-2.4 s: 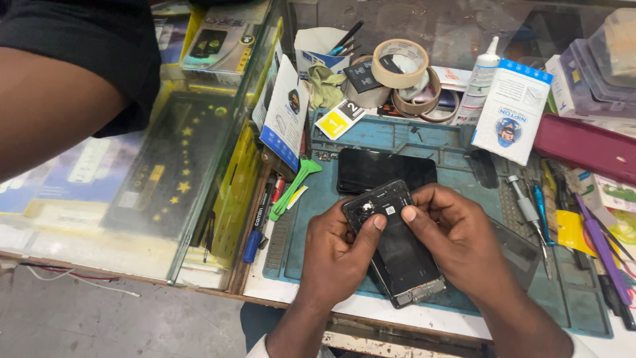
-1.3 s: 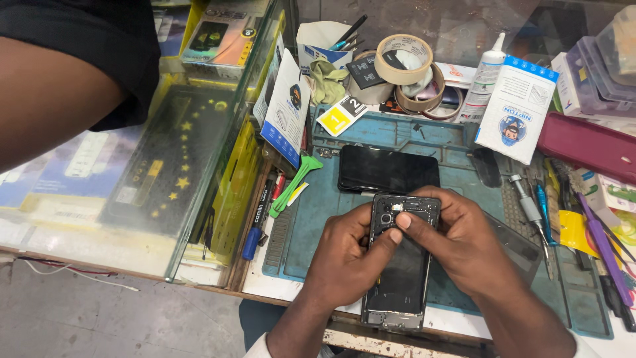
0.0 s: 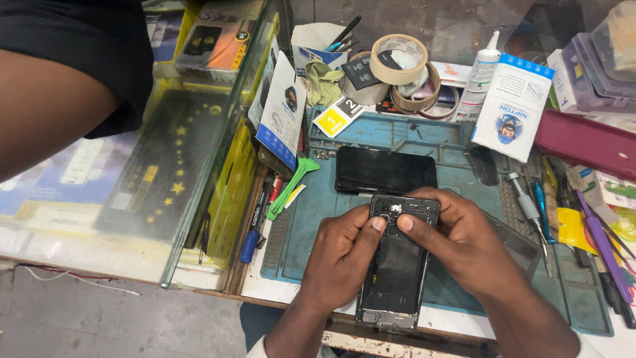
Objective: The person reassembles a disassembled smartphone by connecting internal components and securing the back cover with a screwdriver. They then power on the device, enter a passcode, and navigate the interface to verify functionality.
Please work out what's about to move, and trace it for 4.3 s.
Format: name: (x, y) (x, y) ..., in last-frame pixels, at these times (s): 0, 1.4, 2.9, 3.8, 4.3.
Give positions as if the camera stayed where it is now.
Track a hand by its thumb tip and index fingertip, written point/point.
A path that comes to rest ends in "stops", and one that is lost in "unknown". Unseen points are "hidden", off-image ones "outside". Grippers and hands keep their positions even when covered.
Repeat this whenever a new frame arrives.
black smartphone with exposed internals: (396, 264) (393, 281) outside outside outside
left hand: (380, 219)/(389, 225) (393, 231)/(385, 246) (409, 349)/outside (396, 356)/outside (400, 354)/outside
right hand: (404, 223)/(398, 215) (407, 228)/(405, 238) (427, 346)/(435, 335) (421, 338)/(418, 339) (407, 343)/(412, 345)

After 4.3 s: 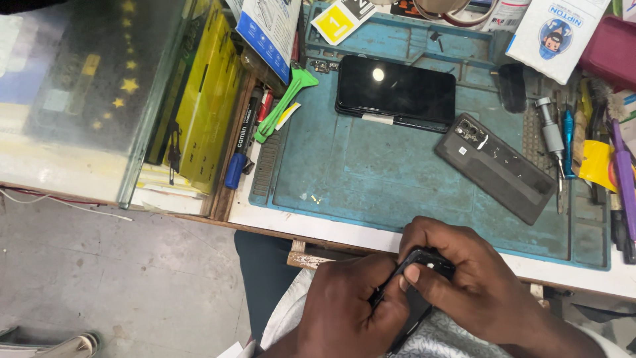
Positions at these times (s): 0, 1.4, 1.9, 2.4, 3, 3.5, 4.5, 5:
black smartphone with exposed internals: (411, 303) (411, 303) (401, 272) (401, 281) (412, 284) (411, 286) (415, 301) (436, 271)
left hand: (397, 282)/(383, 289) (420, 297)/(419, 272) (402, 244)/(409, 239) (404, 252)/(407, 241) (382, 244)/(397, 237) (377, 249)/(392, 241) (375, 259)/(388, 251) (396, 237)/(404, 210)
right hand: (406, 272)/(410, 274) (432, 277)/(439, 275) (429, 254)/(412, 244) (415, 258)/(404, 246) (415, 271)/(426, 255) (416, 275)/(425, 258) (413, 280)/(421, 275) (444, 242)/(429, 228)

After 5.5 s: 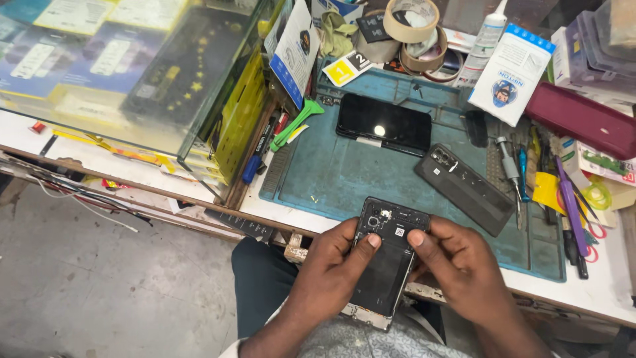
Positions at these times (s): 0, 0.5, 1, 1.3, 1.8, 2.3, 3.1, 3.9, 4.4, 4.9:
black smartphone with exposed internals: (385, 264) (379, 267) (376, 274) (381, 291) (415, 306) (422, 325) (384, 296) (389, 239) (400, 216) (428, 234)
left hand: (377, 238)/(389, 238) (380, 243)/(385, 235) (377, 250)/(382, 243) (386, 279)/(383, 262) (409, 309)/(396, 296) (418, 326)/(407, 309) (402, 282)/(386, 285) (383, 216)/(395, 212) (388, 212)/(401, 205) (417, 217)/(390, 144)
right hand: (416, 236)/(397, 239) (403, 243)/(391, 230) (405, 257)/(388, 243) (415, 261)/(400, 246) (443, 310)/(440, 298) (447, 333)/(452, 323) (418, 289)/(405, 264) (401, 251)/(411, 205) (382, 262)/(421, 185) (466, 252)/(411, 236)

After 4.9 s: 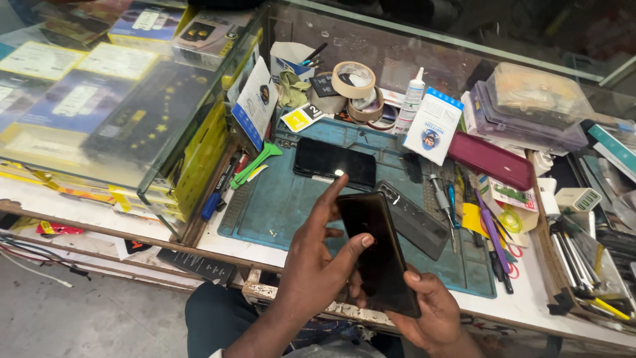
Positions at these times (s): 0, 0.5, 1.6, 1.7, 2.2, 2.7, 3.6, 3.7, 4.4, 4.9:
black smartphone with exposed internals: (379, 255) (380, 263) (379, 264) (377, 262) (358, 224) (350, 222) (347, 222) (352, 223) stops
purple toothbrush: (492, 230) (492, 230) (492, 230) (492, 230) (492, 230) (492, 230) (492, 230) (492, 230) (531, 219) (355, 155)
left hand: (368, 238)/(343, 176) (353, 226)/(362, 192) (352, 224)/(362, 195) (350, 223)/(358, 194) (315, 232)/(306, 202) (311, 223)/(305, 206) (314, 224)/(310, 205) (312, 222)/(310, 206) (311, 230)/(297, 214) (311, 234)/(286, 224)
right hand: (411, 268)/(365, 259) (414, 247)/(354, 254) (412, 247)/(359, 243) (412, 247)/(359, 243) (348, 249)/(357, 195) (343, 242)/(347, 193) (369, 243)/(375, 200) (406, 227)/(410, 194) (516, 208)/(516, 196) (318, 192)/(320, 186)

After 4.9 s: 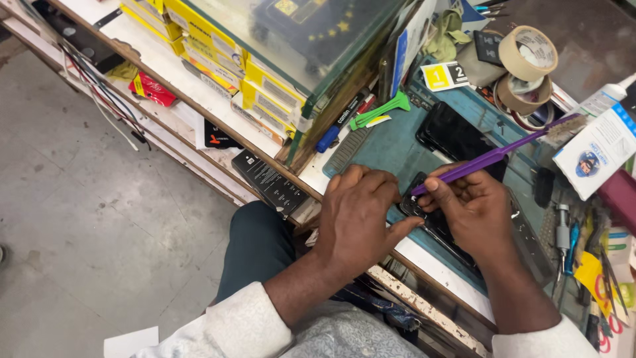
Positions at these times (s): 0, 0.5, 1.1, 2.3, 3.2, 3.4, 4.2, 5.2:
purple toothbrush: (496, 155) (489, 154) (489, 155) (488, 164) outside outside (632, 273) hidden
gray precision screwdriver: (562, 239) (562, 239) (562, 239) (562, 239) (562, 239) (562, 239) (562, 239) (566, 225)
left hand: (417, 225)/(394, 202) (416, 221)/(398, 198) (418, 223)/(401, 197) (420, 227)/(404, 199) (420, 222)/(413, 194) (422, 221)/(417, 192) (437, 225)/(449, 171) (430, 217)/(432, 175)
right hand: (431, 179)/(433, 172) (424, 188)/(426, 181) (419, 190)/(420, 185) (417, 197)/(420, 190) (613, 286)/(605, 297) (618, 306)/(607, 317) (598, 307)/(615, 310) (557, 228)/(570, 230)

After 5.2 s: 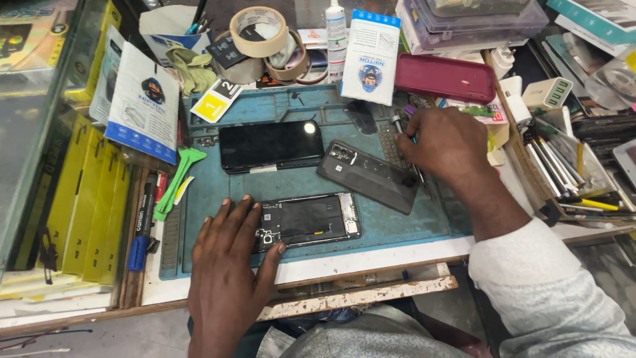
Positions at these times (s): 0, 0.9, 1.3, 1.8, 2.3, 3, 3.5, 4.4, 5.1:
gray precision screwdriver: (402, 137) (419, 105) (401, 110) (390, 125) (387, 129) (287, 196) (276, 218) (279, 220) (281, 214)
left hand: (278, 243)/(254, 206) (281, 242)/(250, 209) (281, 244)/(250, 207) (280, 243)/(250, 208) (282, 244)/(252, 208) (261, 252)/(237, 239) (251, 249)/(234, 237) (247, 249)/(246, 240) (255, 248)/(254, 236)
right hand: (399, 145)/(411, 136) (424, 103)/(439, 72) (408, 111)/(421, 68) (396, 125)/(399, 89) (393, 129)/(395, 93) (304, 199)/(291, 156) (298, 220)/(286, 185) (299, 222)/(281, 190) (295, 225)/(276, 174)

